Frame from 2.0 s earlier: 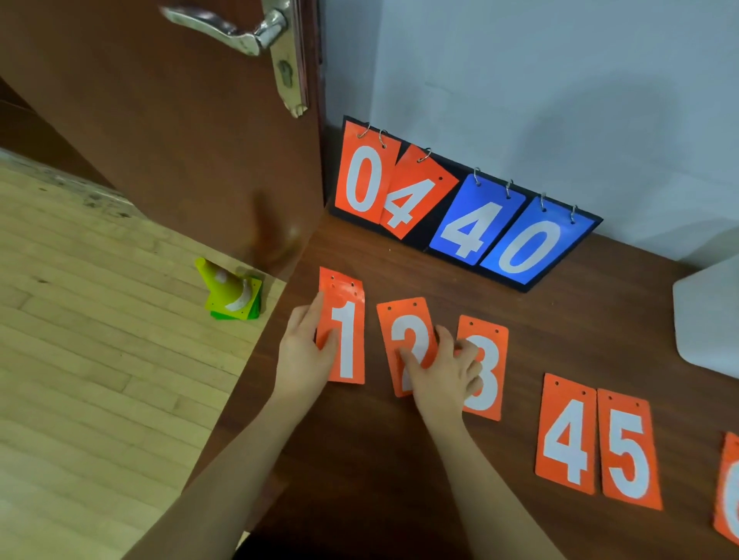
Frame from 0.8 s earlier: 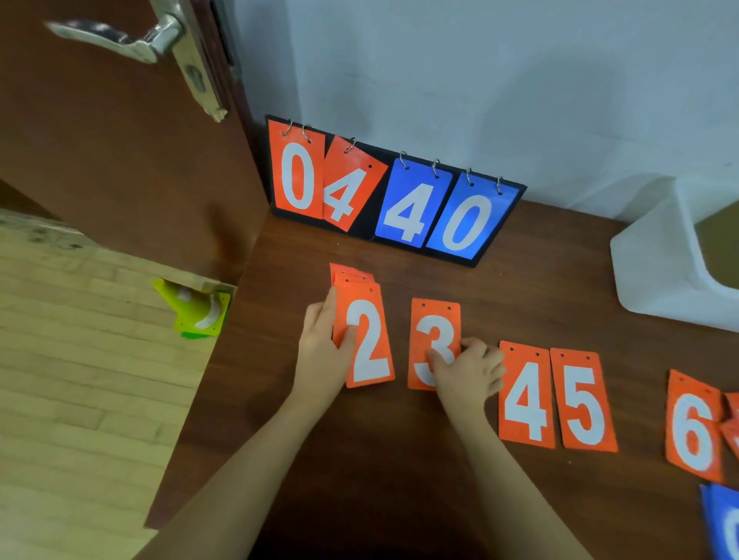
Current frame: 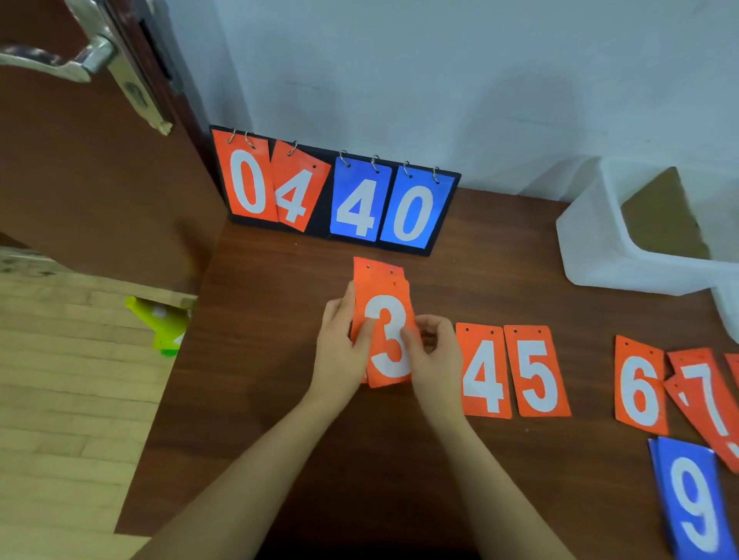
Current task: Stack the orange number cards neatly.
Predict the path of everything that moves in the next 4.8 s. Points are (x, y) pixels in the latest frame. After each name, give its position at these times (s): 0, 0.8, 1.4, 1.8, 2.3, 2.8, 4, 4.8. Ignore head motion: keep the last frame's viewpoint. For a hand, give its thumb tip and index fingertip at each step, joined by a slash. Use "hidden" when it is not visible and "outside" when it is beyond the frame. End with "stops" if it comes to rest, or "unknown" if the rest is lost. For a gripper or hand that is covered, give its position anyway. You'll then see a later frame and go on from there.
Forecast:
stack of orange number cards: (379, 320) (390, 347) (470, 334) (481, 347) (503, 354) (548, 343) (644, 366) (689, 403)
orange number 3 card: (386, 333) (396, 357) hidden hidden hidden hidden hidden hidden
orange number 4 card: (483, 371) (458, 365) (476, 345) (486, 357) (506, 364) hidden hidden hidden
orange number 5 card: (536, 371) (536, 371) (536, 371) (535, 371) (547, 347) (549, 353) hidden hidden
orange number 6 card: (640, 384) (640, 384) (640, 384) (640, 384) (640, 384) (640, 384) (598, 356) (612, 379)
left hand: (369, 312)/(349, 279) (376, 337)/(350, 309) (460, 322)/(432, 283) (466, 332)/(441, 296) (490, 338)/(466, 302) (538, 324)/(516, 283) (639, 347)/(612, 311) (677, 388)/(648, 353)
right hand: (408, 325)/(415, 316) (466, 361)/(486, 350) (491, 337)/(497, 331) (528, 376)/(564, 370) (568, 349)/(579, 339) (606, 372)/(633, 360) (689, 375)/(693, 355) (732, 397)/outside

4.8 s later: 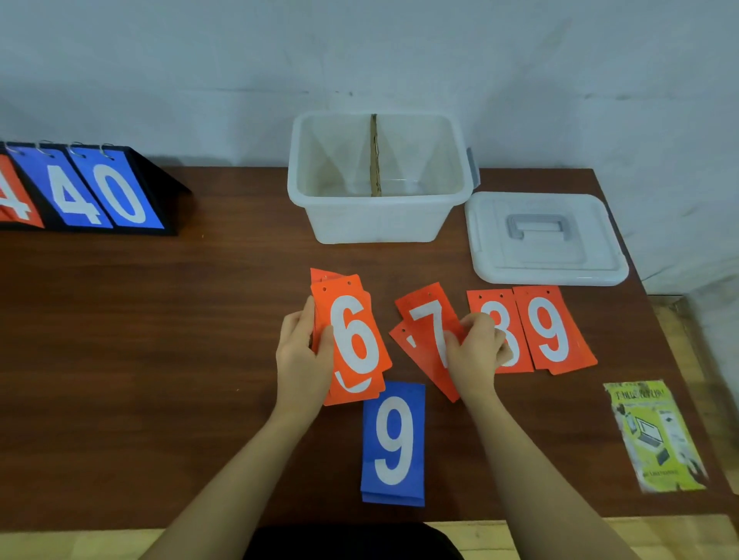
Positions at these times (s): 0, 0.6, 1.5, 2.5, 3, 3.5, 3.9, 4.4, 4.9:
stack of orange number cards: (349, 338) (361, 338) (400, 293) (396, 301) (457, 277) (455, 285) (433, 304) (398, 309) (285, 349)
orange number 7 card: (432, 336) (429, 356) (403, 302) (395, 309) hidden hidden hidden hidden hidden
orange number 8 card: (500, 331) (500, 331) (500, 331) (469, 309) (458, 282) (454, 289) (433, 307) hidden hidden
orange number 9 card: (551, 329) (551, 329) (551, 329) (551, 329) (551, 329) (524, 336) (515, 317) (398, 316) hidden
left hand: (329, 325)/(308, 295) (343, 326)/(321, 298) (388, 282)/(360, 242) (385, 288)/(364, 253) (449, 264)/(433, 230) (442, 273)/(420, 233) (423, 288)/(403, 252) (392, 301)/(360, 250) (275, 346)/(281, 324)
right hand: (452, 331)/(461, 323) (448, 351)/(466, 334) (432, 297)/(436, 285) (484, 309)/(498, 293) (483, 281)/(494, 270) (525, 346)/(566, 346) (532, 326)/(550, 312) (411, 322)/(432, 296) (285, 322)/(308, 290)

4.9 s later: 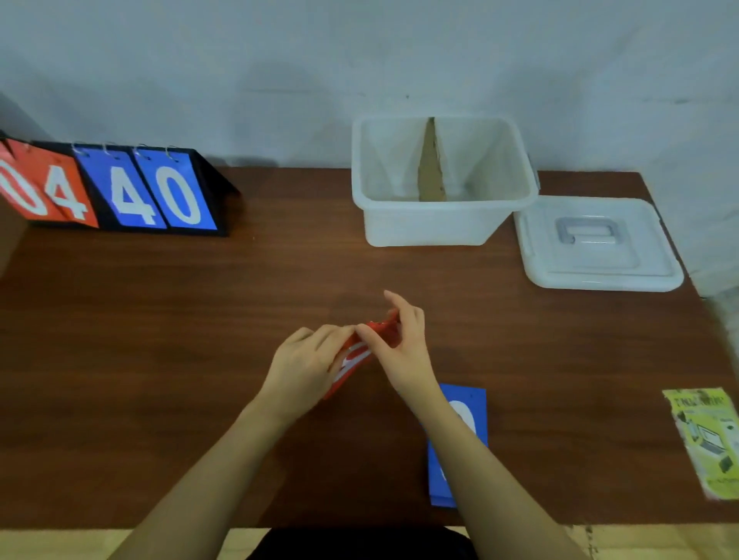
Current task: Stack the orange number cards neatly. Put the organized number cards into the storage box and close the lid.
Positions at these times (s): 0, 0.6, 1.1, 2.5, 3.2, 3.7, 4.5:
stack of orange number cards: (358, 353) (332, 350) (327, 337) (376, 254) (384, 194) (376, 257) (398, 226)
white plastic storage box: (440, 180) (440, 180) (440, 180) (440, 180) (442, 173) (442, 235) (437, 247)
left hand: (347, 350)/(352, 328) (304, 344)/(303, 328) (289, 329)/(295, 299) (361, 229)/(350, 190) (372, 169)/(360, 131) (362, 232)/(347, 194) (388, 169)/(390, 154)
right hand: (359, 327)/(378, 294) (332, 346)/(346, 324) (342, 332)/(345, 318) (402, 230)/(414, 193) (425, 210)/(421, 207) (416, 281)/(414, 277) (432, 184)/(430, 165)

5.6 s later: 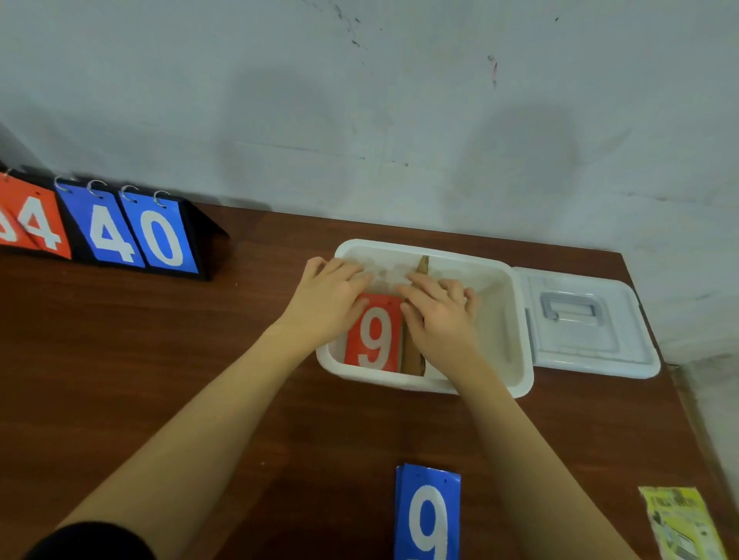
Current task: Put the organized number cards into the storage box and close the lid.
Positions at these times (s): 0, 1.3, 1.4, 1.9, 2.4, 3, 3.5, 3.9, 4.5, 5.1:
stack of blue number cards: (427, 522) (425, 535) (424, 535) (425, 537) (434, 527) (508, 359) (458, 347) (448, 349) (446, 340) (446, 340)
left hand: (369, 293)/(375, 273) (407, 522)/(410, 462) (409, 521)/(411, 462) (411, 526)/(411, 470) (417, 509)/(430, 472) (498, 332)/(512, 295) (456, 314)/(464, 300) (454, 317)/(452, 308) (610, 283)/(592, 267) (559, 335)/(531, 296)
right hand: (407, 301)/(399, 288) (435, 509)/(444, 466) (434, 509)/(443, 470) (434, 507)/(433, 477) (450, 506)/(440, 479) (580, 332)/(574, 316) (501, 313)/(487, 313) (482, 316)/(472, 306) (636, 295)/(629, 282) (610, 343)/(630, 320)

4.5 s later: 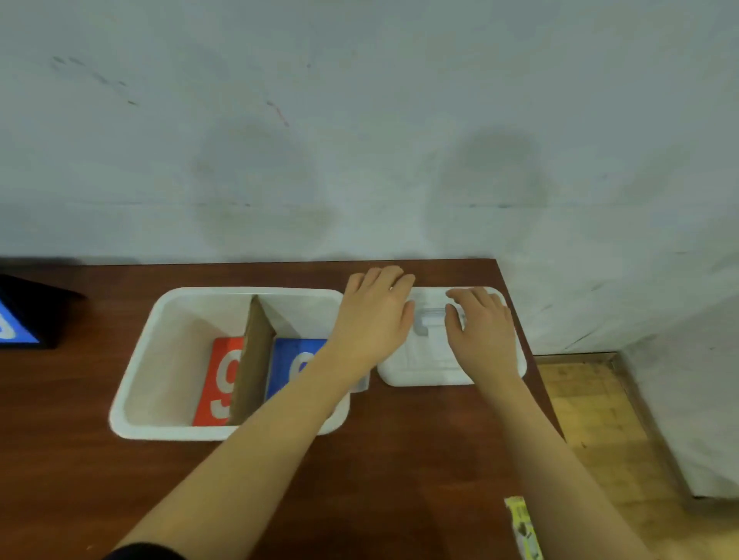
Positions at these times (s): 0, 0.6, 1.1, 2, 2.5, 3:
white lid with gray handle: (445, 336) (449, 334) (476, 293) (240, 352) (238, 353) (238, 344)
left hand: (408, 301)/(405, 286) (426, 350)/(400, 314) (447, 294)/(415, 256) (200, 363)/(171, 322) (195, 363)/(165, 326) (205, 359)/(172, 322)
right hand: (452, 307)/(450, 294) (480, 350)/(499, 324) (512, 309)/(539, 290) (287, 384)/(320, 349) (291, 385)/(317, 345) (285, 367)/(316, 323)

